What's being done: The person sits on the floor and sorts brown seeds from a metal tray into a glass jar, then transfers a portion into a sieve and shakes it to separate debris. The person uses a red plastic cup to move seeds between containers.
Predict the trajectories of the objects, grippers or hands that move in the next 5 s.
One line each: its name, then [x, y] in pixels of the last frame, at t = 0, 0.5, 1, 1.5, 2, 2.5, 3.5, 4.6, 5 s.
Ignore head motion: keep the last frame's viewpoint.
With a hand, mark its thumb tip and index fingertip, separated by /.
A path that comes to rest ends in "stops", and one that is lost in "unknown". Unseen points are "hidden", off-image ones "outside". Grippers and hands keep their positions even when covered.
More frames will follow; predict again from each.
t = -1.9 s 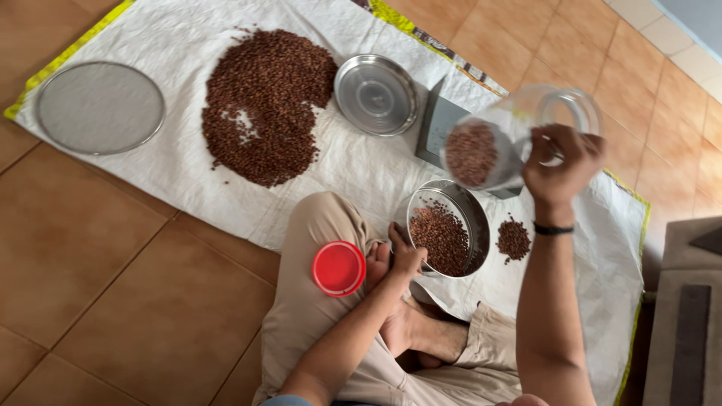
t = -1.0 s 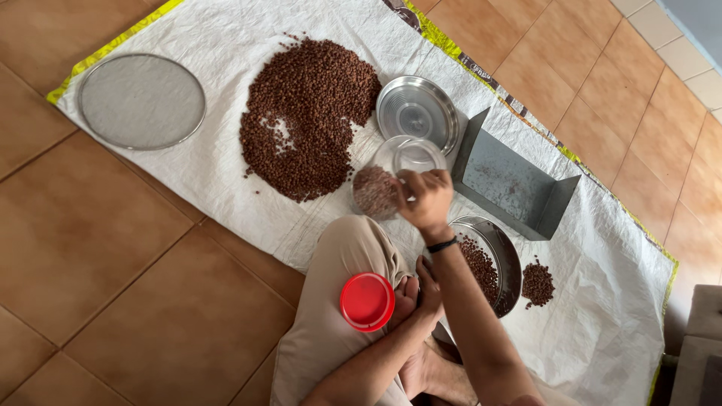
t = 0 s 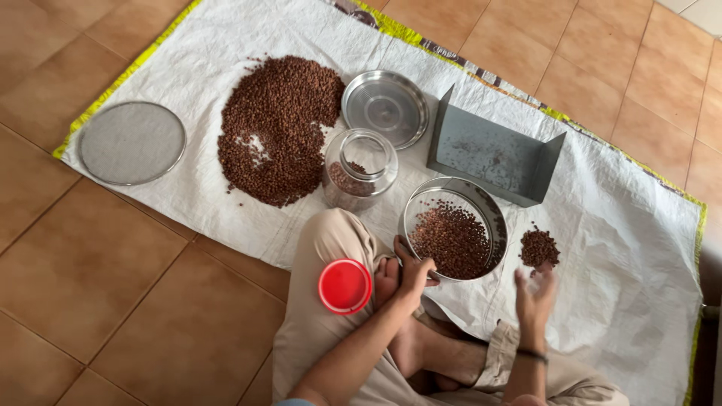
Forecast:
round steel sieve with seeds: [453, 229] [493, 268] [468, 261] [478, 258] [496, 269] [480, 269] [492, 267] [509, 281] [532, 292]
left hand: [432, 264]/[397, 238] [450, 282]/[428, 247] [441, 268]/[417, 238] [442, 274]/[423, 241] [449, 285]/[434, 250] [442, 259]/[427, 236] [446, 272]/[423, 247] [474, 261]/[454, 241] [488, 286]/[473, 259]
right hand: [518, 265]/[539, 257] [520, 303]/[514, 286] [495, 302]/[494, 295] [508, 299]/[510, 288] [515, 306]/[524, 290] [513, 308]/[523, 292] [528, 298]/[513, 287] [344, 261]/[340, 240] [384, 249]/[379, 232]

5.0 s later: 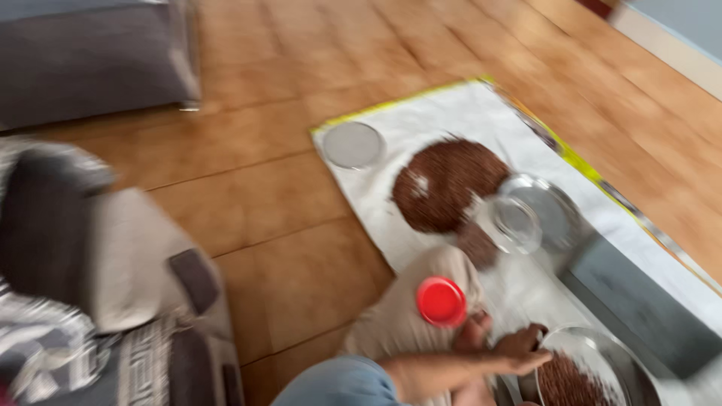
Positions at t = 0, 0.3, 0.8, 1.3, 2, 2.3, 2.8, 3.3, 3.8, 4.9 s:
round steel sieve with seeds: [591, 379] [529, 324] [534, 342] [542, 344] [541, 345] [526, 326] [516, 323] [538, 347] [529, 343] [533, 342]
left hand: [544, 356]/[536, 333] [499, 299]/[490, 288] [494, 322]/[486, 299] [491, 324]/[482, 297] [492, 327]/[482, 298] [484, 311]/[476, 289] [482, 286]/[480, 275] [502, 306]/[494, 295] [497, 301]/[490, 288] [499, 305]/[500, 288]
right hand: [457, 280]/[455, 270] [539, 361]/[540, 352] [559, 393]/[560, 389] [559, 388]/[567, 383] [566, 386]/[557, 378] [554, 376]/[543, 371] [550, 371]/[551, 357] [587, 388]/[574, 378] [582, 390]/[557, 392] [589, 392]/[566, 387]

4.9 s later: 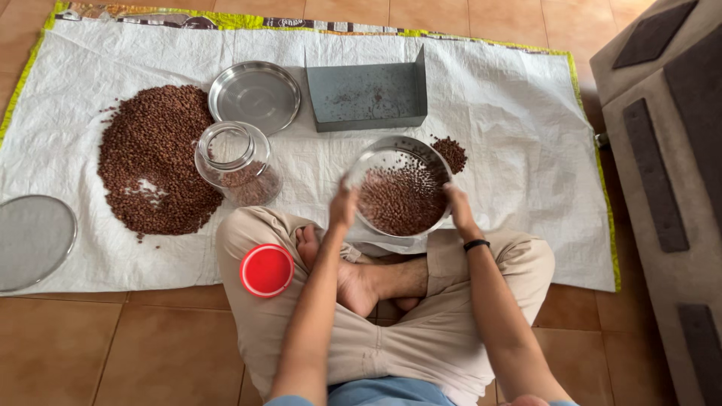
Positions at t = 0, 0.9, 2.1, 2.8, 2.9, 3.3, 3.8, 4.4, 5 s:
left hand: [356, 188]/[348, 172] [346, 176]/[343, 164] [358, 184]/[348, 173] [356, 184]/[347, 161] [357, 183]/[347, 162] [361, 183]/[348, 173] [362, 182]/[357, 180] [354, 182]/[348, 179] [354, 183]/[347, 168]

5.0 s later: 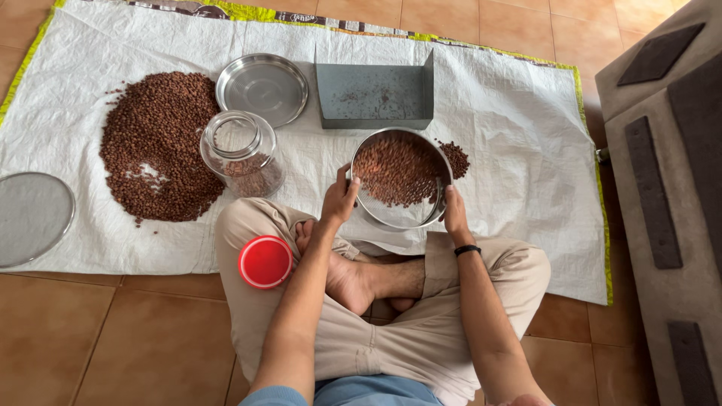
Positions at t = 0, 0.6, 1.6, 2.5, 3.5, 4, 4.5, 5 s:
left hand: [356, 179]/[350, 165] [358, 182]/[349, 157] [357, 179]/[349, 160] [353, 176]/[348, 162] [353, 178]/[346, 165] [355, 185]/[345, 168] [368, 188]/[353, 168] [361, 202]/[350, 190]
right hand: [453, 186]/[437, 193] [459, 184]/[442, 186] [453, 183]/[439, 189] [449, 184]/[432, 200] [443, 188]/[431, 192] [437, 194]/[433, 189] [434, 204]/[433, 193] [431, 202]/[429, 193]

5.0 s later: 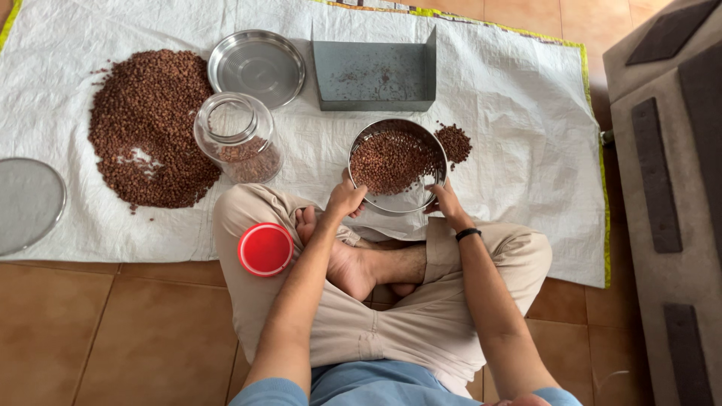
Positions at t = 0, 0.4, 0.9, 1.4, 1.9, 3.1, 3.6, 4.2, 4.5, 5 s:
round steel sieve with seeds: [397, 166] [395, 165] [400, 158] [402, 157] [404, 157] [404, 160] [405, 160] [409, 157] [402, 165] [399, 169]
left hand: [363, 187]/[351, 174] [357, 182]/[341, 160] [357, 184]/[340, 154] [359, 182]/[341, 151] [359, 183]/[343, 151] [360, 183]/[342, 152] [359, 184]/[343, 151] [364, 179]/[346, 147] [363, 186]/[345, 156] [361, 186]/[343, 161]
right hand: [433, 187]/[431, 177] [430, 192]/[428, 183] [434, 190]/[437, 178] [435, 188]/[441, 177] [435, 188]/[442, 181] [437, 189]/[445, 182] [439, 189]/[448, 178] [444, 186]/[454, 172] [439, 187]/[446, 182] [434, 191]/[441, 183]

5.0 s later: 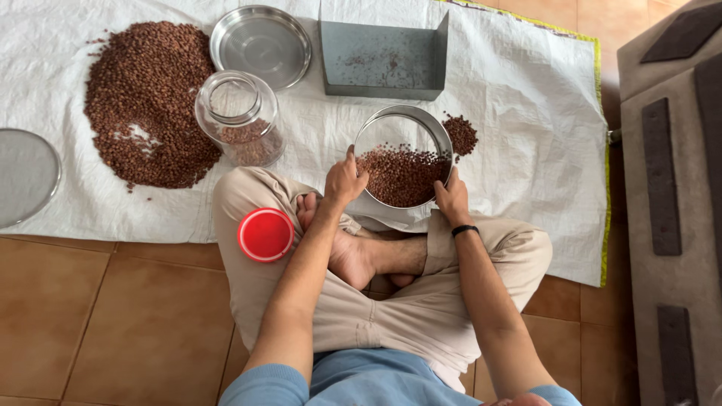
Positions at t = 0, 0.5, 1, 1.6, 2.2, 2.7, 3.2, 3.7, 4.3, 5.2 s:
round steel sieve with seeds: [404, 157] [406, 168] [407, 176] [409, 174] [393, 173] [397, 172] [398, 172] [397, 167] [395, 173] [395, 175]
left hand: [364, 172]/[347, 145] [362, 173]/[354, 175] [363, 175]/[354, 187] [368, 178]/[356, 186] [350, 165]/[343, 173] stops

